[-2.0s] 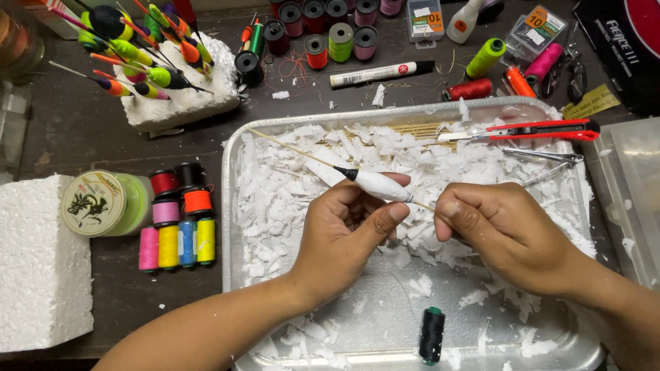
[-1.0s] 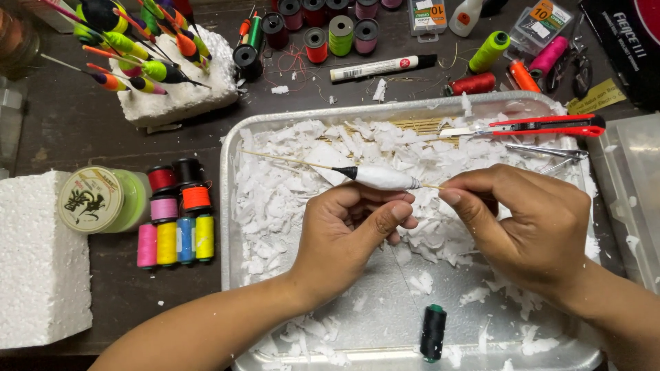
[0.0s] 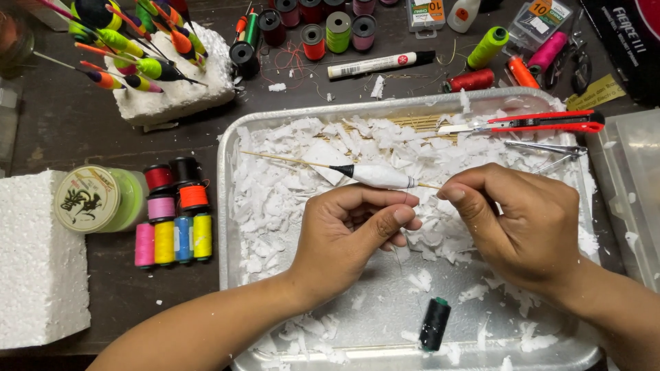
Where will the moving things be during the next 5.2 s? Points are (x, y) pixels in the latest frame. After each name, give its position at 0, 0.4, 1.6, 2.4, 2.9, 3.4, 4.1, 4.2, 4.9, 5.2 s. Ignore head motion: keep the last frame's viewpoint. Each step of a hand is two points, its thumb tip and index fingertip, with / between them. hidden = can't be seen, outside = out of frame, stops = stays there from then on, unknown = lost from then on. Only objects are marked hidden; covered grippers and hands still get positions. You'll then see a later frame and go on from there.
white foam fishing float on a thin wooden stick: (378, 176) (381, 174) (383, 193) (378, 182) stops
black thread spool with green core: (434, 324) (436, 324) (433, 313) (433, 313) (430, 328) (430, 326) (430, 326) (430, 326) (419, 331) (421, 331)
left hand: (409, 212)/(415, 203) (408, 211)/(415, 204) (412, 215)/(401, 189) (410, 215)/(414, 207) (412, 217)/(419, 210) (413, 220)/(421, 213) (412, 217)/(422, 207) stops
right hand: (453, 188)/(449, 191) (460, 186)/(450, 193) (452, 190)/(459, 238) (443, 187)/(453, 182) (444, 185)/(452, 182) (445, 187)/(453, 186) (450, 183)/(456, 184) (451, 182)/(454, 185) (453, 187)/(455, 193) (454, 188)/(458, 197)

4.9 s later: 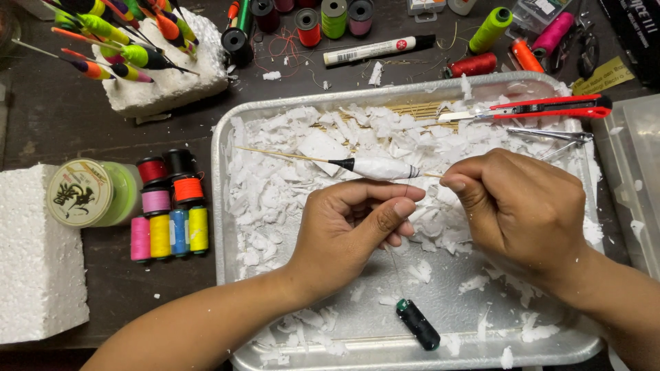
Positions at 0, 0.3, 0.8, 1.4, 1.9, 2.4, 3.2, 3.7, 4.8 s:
white foam fishing float on a thin wooden stick: (379, 168) (378, 171) (385, 162) (383, 165) (377, 177) (358, 165) (366, 160) (365, 165) (368, 168)
black thread spool with green core: (418, 324) (419, 324) (420, 326) (420, 326) (420, 326) (415, 320) (415, 315) (415, 315) (403, 331)
left hand: (409, 205)/(419, 197) (408, 206)/(418, 197) (407, 203)/(417, 197) (403, 197)/(403, 158) (402, 196)/(409, 177) (382, 182)/(390, 164) (398, 200)/(405, 195) (398, 198)/(407, 194) (401, 201)/(409, 192)
right hand: (452, 175)/(455, 182) (453, 177)/(458, 186) (462, 177)/(453, 197) (458, 179)/(452, 205) (451, 184)/(441, 211) (434, 181)/(451, 175) (453, 162)/(468, 159) (454, 160)/(469, 158) (463, 161)/(468, 168)

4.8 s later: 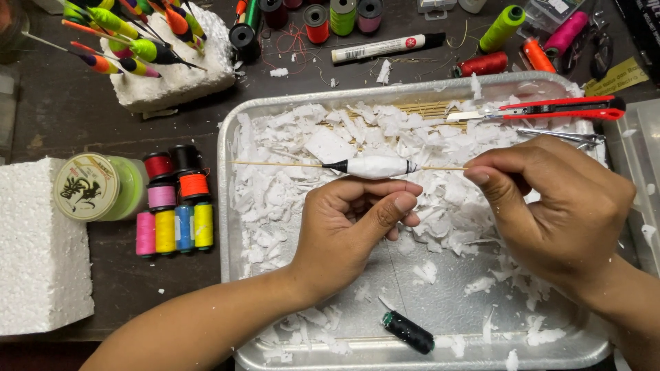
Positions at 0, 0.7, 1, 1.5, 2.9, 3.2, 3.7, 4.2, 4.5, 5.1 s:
white foam fishing float on a thin wooden stick: (374, 167) (376, 165) (376, 165) (378, 168) (375, 181) (375, 181) (367, 174) (378, 156) stops
black thread spool with green core: (408, 332) (406, 328) (405, 322) (402, 310) (415, 329) (415, 329) (417, 326) stops
left hand: (408, 201)/(416, 192) (409, 201)/(415, 194) (410, 201)/(419, 196) (410, 202)/(417, 193) (409, 201)/(419, 197) (409, 198)/(409, 156) (401, 191)/(403, 170) (407, 202)/(414, 193) stops
right hand: (472, 161)/(476, 168) (478, 161)/(477, 173) (480, 160)/(480, 174) (491, 162)/(479, 185) (480, 157)/(487, 218) (473, 160)/(490, 223) (451, 182)/(460, 177) (469, 162)/(477, 164) (471, 161)/(474, 167) (476, 162)/(476, 171)

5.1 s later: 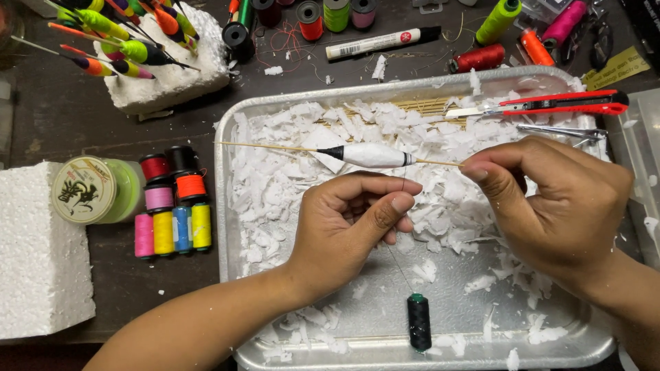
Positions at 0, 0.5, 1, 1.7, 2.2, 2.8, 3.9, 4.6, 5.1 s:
white foam fishing float on a thin wooden stick: (371, 155) (373, 158) (375, 154) (375, 174) (372, 182) (364, 167) (372, 153) (374, 156) (368, 151)
black thread spool with green core: (419, 322) (409, 321) (409, 324) (409, 324) (409, 324) (409, 324) (433, 320) (432, 327) (439, 319)
left hand: (407, 199)/(416, 192) (409, 199)/(417, 193) (407, 199)/(416, 194) (406, 199)/(413, 184) (410, 200)/(409, 160) (401, 193)/(402, 170) (405, 197)/(412, 192) stops
right hand: (474, 158)/(474, 167) (482, 160)/(474, 172) (486, 160)/(475, 186) (479, 150)/(481, 209) (463, 161)/(481, 223) (451, 175)/(465, 172) (467, 156)/(475, 155) (461, 139)/(463, 129) (457, 153)/(460, 146)

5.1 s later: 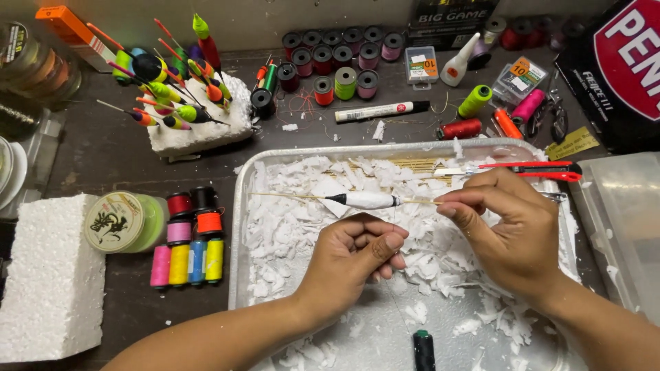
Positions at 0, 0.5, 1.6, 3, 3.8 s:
white foam fishing float on a thin wooden stick: (367, 200) (368, 201) (371, 207) (367, 207) (370, 216)
black thread spool with green core: (424, 351) (424, 351) (454, 352) (447, 347) (440, 340)
right hand: (440, 206)/(442, 200) (445, 210)/(446, 206) (455, 214)/(451, 219) (456, 216)/(454, 253) (452, 207)/(457, 257)

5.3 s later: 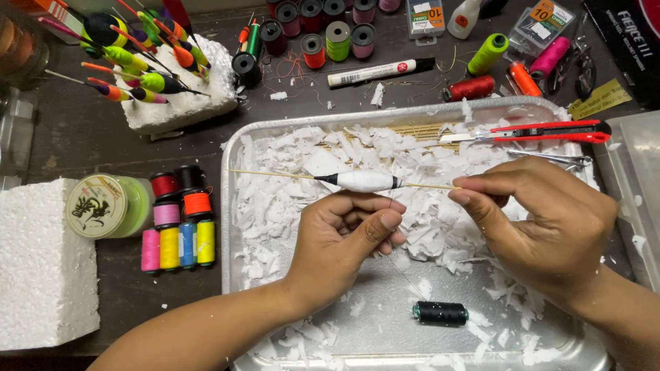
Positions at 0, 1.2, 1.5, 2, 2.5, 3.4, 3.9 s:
white foam fishing float on a thin wooden stick: (363, 181) (367, 179) (368, 176) (368, 182) (368, 185) (371, 212) (358, 188)
black thread spool with green core: (440, 313) (432, 338) (431, 343) stops
left hand: (394, 217)/(398, 210) (396, 219)/(403, 212) (396, 220)/(403, 213) (398, 220)/(403, 215) (399, 221)/(406, 214) (403, 229)/(405, 201) (390, 207)/(392, 184)
right hand: (453, 185)/(465, 185) (467, 182)/(466, 193) (468, 183)/(468, 195) (479, 184)/(470, 208) (480, 178)/(473, 221) (461, 180)/(487, 245) (443, 205)/(449, 197)

